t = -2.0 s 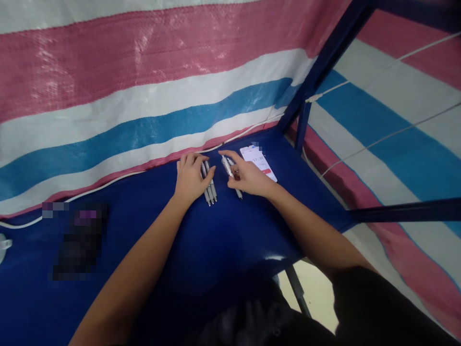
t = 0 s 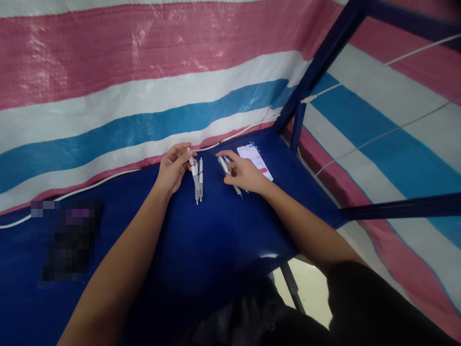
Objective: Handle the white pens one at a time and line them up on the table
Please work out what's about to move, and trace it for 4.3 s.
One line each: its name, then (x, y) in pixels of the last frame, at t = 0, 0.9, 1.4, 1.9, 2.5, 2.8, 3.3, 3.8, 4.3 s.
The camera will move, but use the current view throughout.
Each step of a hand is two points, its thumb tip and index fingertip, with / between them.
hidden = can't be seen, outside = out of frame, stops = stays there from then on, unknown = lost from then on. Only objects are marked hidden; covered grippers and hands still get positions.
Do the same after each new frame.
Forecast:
white pen with grey grip: (194, 174) (195, 175) (196, 175) (198, 172) (219, 168) (223, 167) (218, 161) stops
left hand: (193, 153)/(190, 146) (197, 154)/(193, 148) (197, 154)/(194, 148) (199, 154)/(195, 147) (208, 168)/(209, 166) (207, 166)/(205, 174) (201, 163)/(202, 170) (204, 160)/(200, 174) (202, 157)/(197, 176)
right hand: (227, 179)/(215, 158) (226, 184)/(211, 163) (226, 180)/(212, 160) (216, 171)/(223, 169) (227, 164)/(231, 181) (226, 171)/(232, 175) (224, 166)/(228, 164) (224, 164)/(225, 164) (226, 158)/(229, 145)

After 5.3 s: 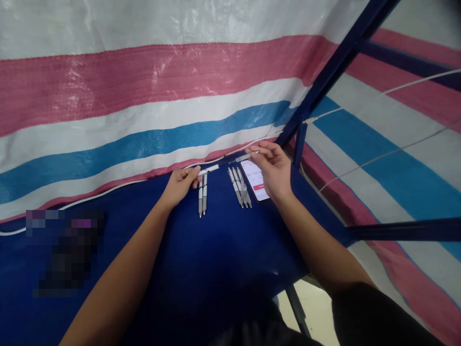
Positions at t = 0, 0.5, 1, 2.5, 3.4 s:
white pen with grey grip: (214, 168) (214, 170) (218, 173) (212, 175) (212, 180)
right hand: (251, 155)/(258, 146) (249, 157)/(254, 150) (233, 166)/(237, 168) (221, 183)/(224, 180) (219, 182)/(220, 196)

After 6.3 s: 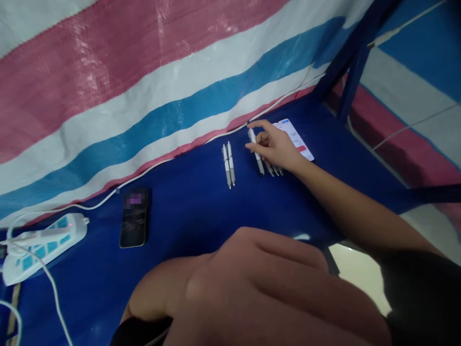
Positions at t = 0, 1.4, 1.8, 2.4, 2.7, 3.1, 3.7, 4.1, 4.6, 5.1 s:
white pen with grey grip: (231, 163) (231, 163) (231, 163) (231, 163) (231, 163) (231, 163) (233, 162) (229, 149) (235, 140) (234, 138)
right hand: (247, 145)/(247, 129) (244, 148)/(241, 134) (243, 144)/(240, 129) (246, 141)/(243, 129) (247, 140)/(243, 128) (246, 143)/(244, 126) (249, 145)/(243, 124) (233, 163)/(241, 161) (241, 150)/(260, 165) (248, 144)/(256, 138)

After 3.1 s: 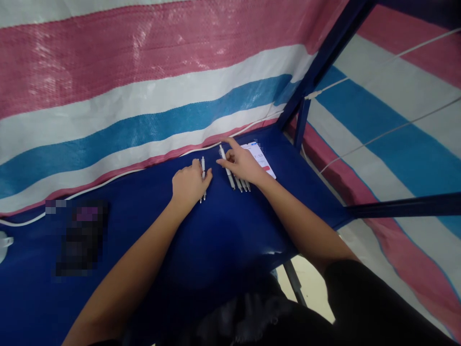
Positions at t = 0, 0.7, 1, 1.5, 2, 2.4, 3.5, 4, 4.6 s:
white pen with grey grip: (204, 178) (205, 178) (200, 166) (203, 159) (204, 156) (204, 156) (210, 160) stops
left hand: (210, 170)/(202, 173) (207, 170)/(200, 174) (200, 156)/(194, 158) (197, 149)/(197, 151) (195, 150)/(188, 150) (199, 153)/(190, 154) (207, 164)/(209, 171) (208, 165)/(209, 169) (205, 163)/(204, 165)
right hand: (218, 161)/(217, 146) (221, 164)/(216, 144) (204, 179)/(212, 178) (211, 168)/(228, 182) (218, 163)/(226, 158) (222, 158)/(227, 156) (246, 135)/(243, 132) (235, 141)/(234, 139) (225, 151)/(234, 164)

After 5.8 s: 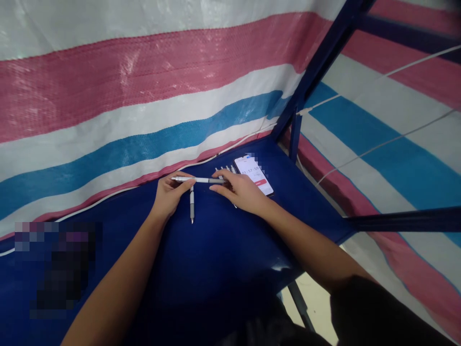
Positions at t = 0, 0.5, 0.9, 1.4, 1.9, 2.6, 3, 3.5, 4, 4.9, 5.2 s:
white pen with grey grip: (201, 180) (196, 178) (207, 185) (227, 173) (224, 177) (226, 181) (229, 172) (225, 181) (224, 178) (223, 183) (221, 184)
left hand: (196, 179)/(191, 178) (191, 173)/(189, 176) (210, 183)/(209, 180) (194, 178)/(195, 177) (197, 182)/(195, 174) (208, 185)/(205, 164) (207, 186)/(213, 168) (192, 178)/(192, 170) (197, 184)/(193, 173) (188, 173)/(190, 170) (187, 173)/(190, 170)
right hand: (211, 183)/(214, 187) (210, 185)/(212, 188) (208, 199)/(212, 189) (220, 183)/(219, 152) (216, 184)/(215, 157) (219, 187)/(212, 159) (221, 179)/(216, 154) (218, 186)/(210, 164) (217, 184)/(209, 159) (212, 185)/(209, 164) (212, 187)/(206, 165)

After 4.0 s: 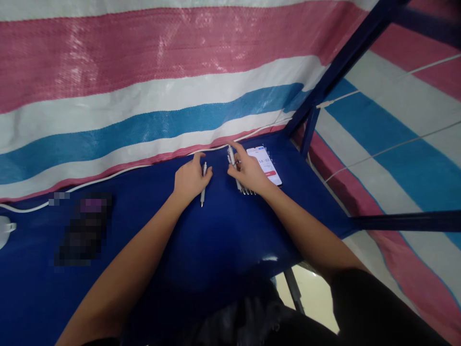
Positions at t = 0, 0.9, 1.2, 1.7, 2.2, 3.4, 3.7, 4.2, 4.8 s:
white pen with grey grip: (234, 166) (233, 171) (231, 171) (231, 172) (234, 170) (241, 174) stops
white pen with grey grip: (204, 185) (202, 178) (201, 178) (201, 178) (206, 172) (235, 177) (235, 176) (231, 170) (229, 170)
left hand: (209, 168)/(206, 158) (202, 156)/(204, 153) (202, 155)/(204, 154) (203, 154)/(204, 154) (201, 153)/(199, 151) (230, 182)/(225, 181) (223, 177)/(222, 183) (218, 174)/(220, 176) (216, 171)/(218, 173)
right hand: (229, 169)/(224, 144) (225, 169)/(223, 149) (224, 171)/(221, 150) (225, 171)/(221, 150) (218, 170)/(223, 166) (241, 178)/(258, 189) (240, 177)/(245, 185) (246, 167)/(248, 169) (245, 168)/(246, 168)

